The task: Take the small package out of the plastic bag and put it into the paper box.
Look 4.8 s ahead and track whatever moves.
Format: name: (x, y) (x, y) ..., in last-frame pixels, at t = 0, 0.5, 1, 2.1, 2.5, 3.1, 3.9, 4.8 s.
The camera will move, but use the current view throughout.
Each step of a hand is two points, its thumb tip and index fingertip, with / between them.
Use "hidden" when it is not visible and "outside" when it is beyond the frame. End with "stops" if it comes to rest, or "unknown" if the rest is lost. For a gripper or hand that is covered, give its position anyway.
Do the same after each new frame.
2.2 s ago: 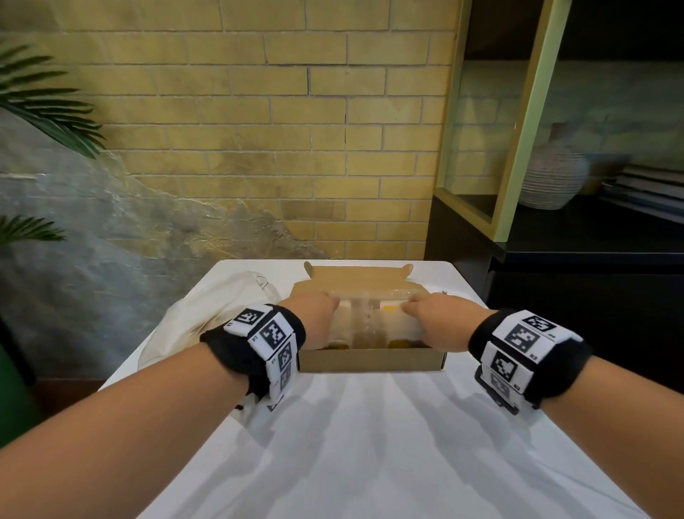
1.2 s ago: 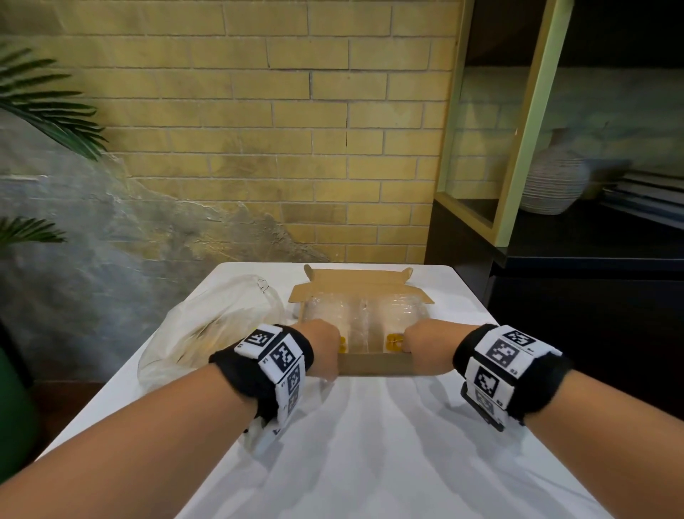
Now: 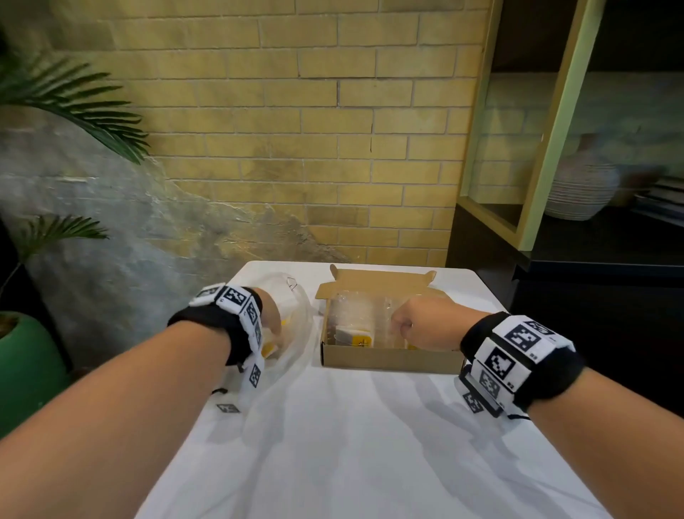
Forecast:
bunch of clear tea packets with yellow labels: hidden hidden hidden (397, 248) (403, 249) (400, 246) (402, 241) (384, 239)
right hand: (410, 328)/(389, 332) (410, 319)/(389, 322) (406, 315)/(386, 321) (389, 264)/(390, 244) (397, 260)/(396, 234) (398, 255)/(400, 235) (397, 247)/(402, 226) (382, 247)/(383, 234)

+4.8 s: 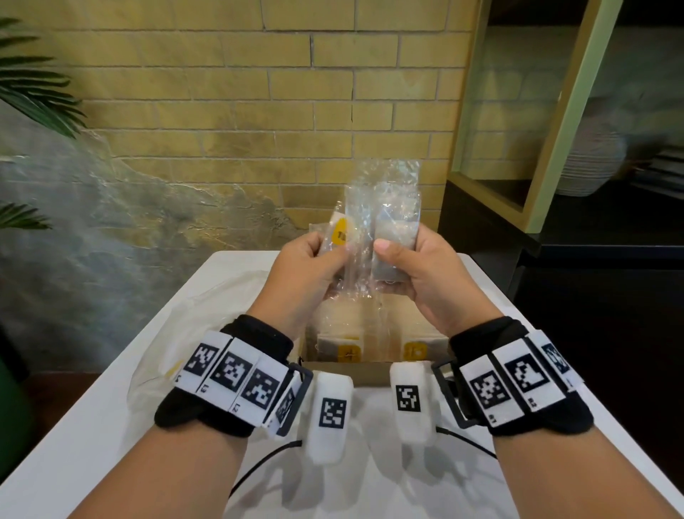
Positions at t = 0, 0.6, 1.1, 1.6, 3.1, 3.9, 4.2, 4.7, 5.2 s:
bunch of clear tea packets with yellow labels: (374, 227) (344, 231) (349, 237) (363, 233) (370, 238) (319, 229) (321, 232) (335, 237) (362, 242)
left hand: (354, 243)/(357, 251) (373, 234)/(388, 254) (358, 225)/(378, 239) (349, 233)/(359, 228) (360, 244)/(373, 223) (317, 224)/(324, 212) (320, 226)/(327, 210) (336, 233)/(344, 221) (356, 239)/(366, 234)
right hand: (373, 237)/(373, 220) (341, 270)/(333, 224) (357, 245)/(365, 231) (373, 242)/(374, 229) (381, 238)/(370, 228) (430, 328)/(417, 327) (437, 328)/(424, 336) (416, 290)/(407, 286) (384, 253)/(382, 245)

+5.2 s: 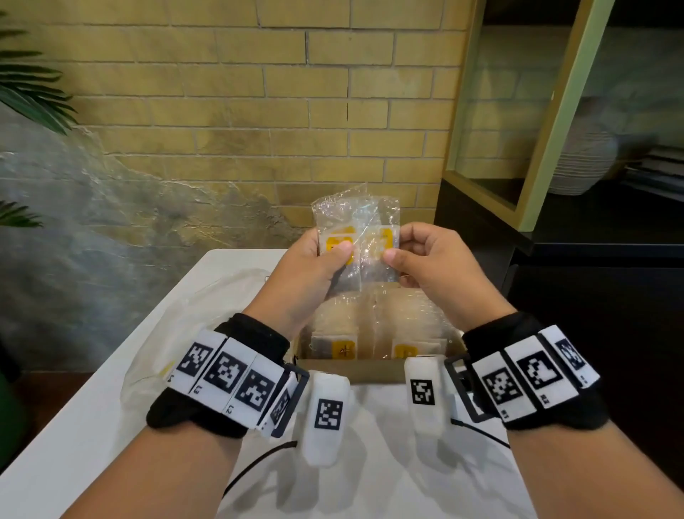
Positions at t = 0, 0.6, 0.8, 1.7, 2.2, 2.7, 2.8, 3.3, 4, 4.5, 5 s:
bunch of clear tea packets with yellow labels: (356, 240) (355, 261) (363, 321) (354, 340) (353, 340) (350, 338) (352, 338) (353, 338) (352, 312) (347, 333) (362, 341)
clear tea packet with yellow label: hidden (432, 204) (428, 207) (418, 216) (409, 230) (403, 337) (400, 337) (399, 338) (404, 337) stops
left hand: (350, 238)/(360, 233) (354, 255)/(356, 260) (354, 314)/(346, 318) (333, 320)/(344, 332) (335, 336)/(342, 329) (329, 344)/(335, 332) (329, 341)/(335, 331) (326, 334)/(339, 333) (330, 306)/(333, 309) (328, 332)/(331, 332) (356, 341)/(361, 330)
right hand: (378, 252)/(376, 243) (439, 213)/(437, 205) (434, 214)/(433, 206) (424, 222)/(424, 214) (425, 234)/(417, 227) (424, 324)/(403, 323) (430, 333)/(410, 337) (408, 341)/(409, 332) (436, 336)/(425, 347) (434, 336)/(422, 347) (433, 335)/(418, 336)

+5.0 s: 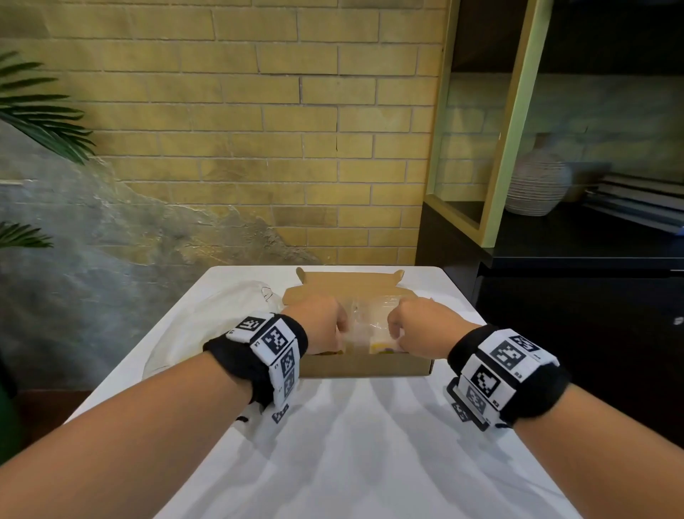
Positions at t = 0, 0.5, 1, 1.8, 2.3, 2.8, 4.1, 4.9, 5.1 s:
bunch of clear tea packets with yellow labels: hidden hidden hidden hidden hidden (246, 347) (331, 273) (368, 263) (372, 260)
left hand: (338, 340)/(343, 331) (317, 334)/(330, 331) (333, 355)/(334, 357) (331, 367)/(321, 362) (259, 278)/(260, 281) (240, 344)/(227, 341) (315, 255)/(328, 266) (350, 271)/(343, 266) (338, 270)/(340, 267)
right hand: (404, 334)/(392, 336) (412, 329)/(403, 333) (397, 341)/(379, 349) (409, 356)/(410, 361) (392, 323)/(379, 317) (372, 322)/(358, 320) (324, 286)/(318, 256) (346, 275)/(346, 277) (371, 265)/(366, 264)

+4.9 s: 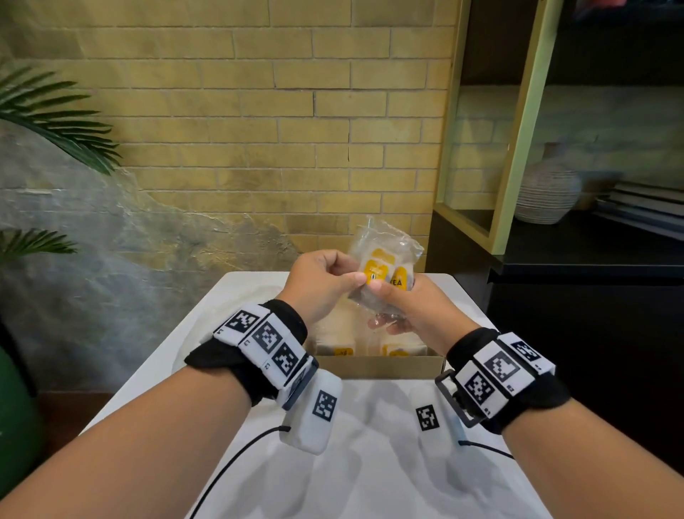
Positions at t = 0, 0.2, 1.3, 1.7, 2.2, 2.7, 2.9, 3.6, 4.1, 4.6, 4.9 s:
bunch of clear tea packets with yellow labels: (383, 268) (386, 265) (436, 261) (408, 269) (375, 265) (369, 261) (370, 261) (317, 267) (332, 268) (374, 262) (421, 254)
left hand: (365, 275)/(359, 270) (354, 274)/(356, 271) (327, 337)/(335, 342) (365, 305)/(355, 293) (376, 260)/(383, 275) (374, 275)/(380, 264) (369, 283)/(375, 267) (321, 279)/(324, 265) (335, 279)/(339, 265) (353, 262)/(360, 272) (342, 294)/(345, 298)
right hand: (362, 278)/(361, 280) (385, 270)/(379, 269) (425, 264)/(422, 262) (399, 277)/(394, 274) (365, 262)/(393, 238) (384, 266)/(379, 262) (394, 263)/(388, 259) (422, 335)/(409, 342) (406, 329)/(408, 330) (381, 278)/(378, 272) (414, 269)/(413, 262)

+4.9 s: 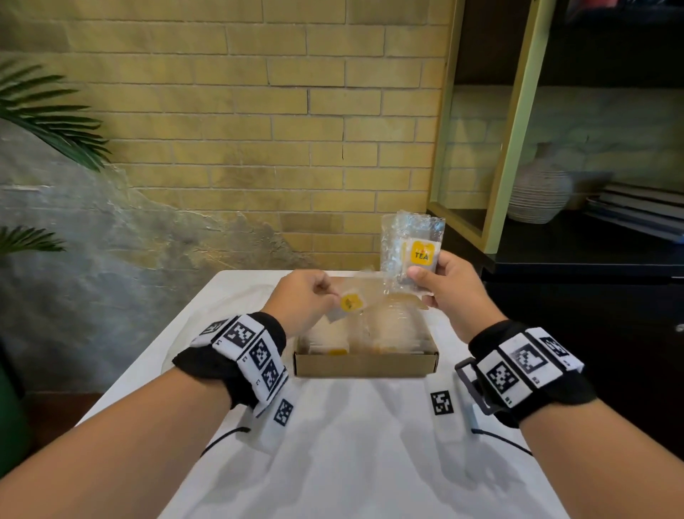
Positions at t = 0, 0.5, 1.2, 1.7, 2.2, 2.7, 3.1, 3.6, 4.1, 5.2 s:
bunch of clear tea packets with yellow labels: (414, 253) (401, 262) (394, 282) (397, 339) (394, 340) (385, 340) (382, 340) hidden hidden hidden
clear tea packet with yellow label: (353, 300) (335, 340) hidden hidden hidden hidden hidden hidden hidden hidden
clear tea packet with yellow label: hidden hidden (357, 281) (338, 339) (340, 341) (341, 340) (340, 340) hidden hidden hidden
left hand: (335, 293)/(338, 297) (312, 320)/(325, 325) (340, 292)/(343, 297) (319, 333)/(328, 335) (319, 335)/(330, 339) (317, 332)/(329, 342) (323, 334)/(331, 332) (349, 377)/(341, 321) (359, 320)/(343, 294) (364, 367)/(341, 300)
right hand: (407, 267)/(406, 261) (400, 277)/(399, 270) (400, 297)/(392, 301) (426, 331)/(408, 338) (426, 330)/(408, 339) (405, 343)/(398, 350) (405, 341)/(390, 336) (384, 381)/(382, 325) (357, 352)/(379, 299) (371, 377)/(376, 303)

